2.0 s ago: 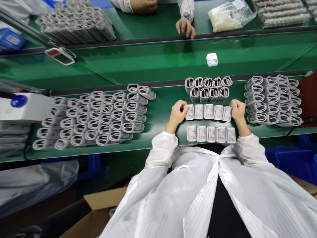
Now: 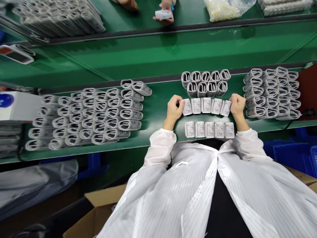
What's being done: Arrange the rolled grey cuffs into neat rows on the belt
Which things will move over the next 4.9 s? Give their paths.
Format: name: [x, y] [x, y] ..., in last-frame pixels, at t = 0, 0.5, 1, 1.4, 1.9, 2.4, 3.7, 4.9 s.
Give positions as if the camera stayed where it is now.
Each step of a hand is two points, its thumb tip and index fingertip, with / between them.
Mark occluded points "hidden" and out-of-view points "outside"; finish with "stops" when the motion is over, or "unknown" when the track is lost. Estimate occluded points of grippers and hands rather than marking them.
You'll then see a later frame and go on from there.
row of five rolled grey cuffs: [210, 130] [210, 130] [210, 130] [210, 130] [210, 130] [210, 130] [209, 118] [208, 118]
left hand: [183, 100]/[182, 103] [183, 100]/[182, 103] [183, 101]/[181, 103] [183, 101]/[182, 103] [183, 101]/[181, 104] [183, 101]/[181, 104] [190, 115]/[190, 112] [186, 114]/[189, 112]
right hand: [233, 94]/[231, 103] [234, 94]/[230, 103] [233, 94]/[230, 104] [233, 94]/[230, 104] [237, 94]/[231, 104] [238, 94]/[230, 104] [227, 108]/[230, 115] [228, 112]/[227, 116]

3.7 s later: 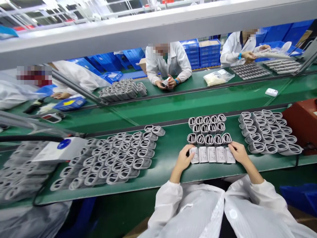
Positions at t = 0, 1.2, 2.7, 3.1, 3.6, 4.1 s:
left hand: [195, 152]/[195, 149] [191, 151]/[194, 149] [205, 163]/[196, 143] [202, 164]/[192, 145] [202, 166]/[192, 146] [200, 161]/[191, 145]

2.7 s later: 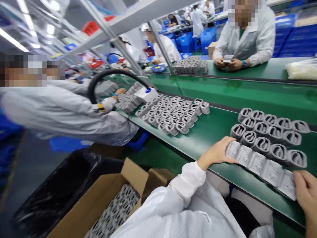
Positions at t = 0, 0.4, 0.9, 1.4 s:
left hand: [239, 168]/[236, 141] [234, 167]/[231, 141] [234, 169]/[232, 141] [234, 163]/[231, 140]

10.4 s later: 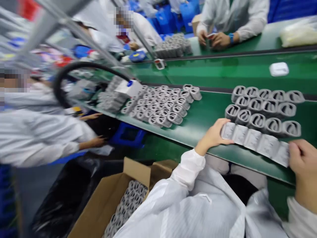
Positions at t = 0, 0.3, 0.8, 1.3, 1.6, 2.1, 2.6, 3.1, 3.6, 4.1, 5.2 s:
left hand: [236, 145]/[231, 122] [232, 144]/[226, 121] [231, 143]/[227, 121] [232, 144]/[227, 121] [231, 143]/[227, 121] [231, 142]/[227, 121] [231, 143]/[226, 121] [228, 139]/[226, 120] [228, 138]/[225, 119] [229, 138]/[226, 119] [230, 141]/[229, 121]

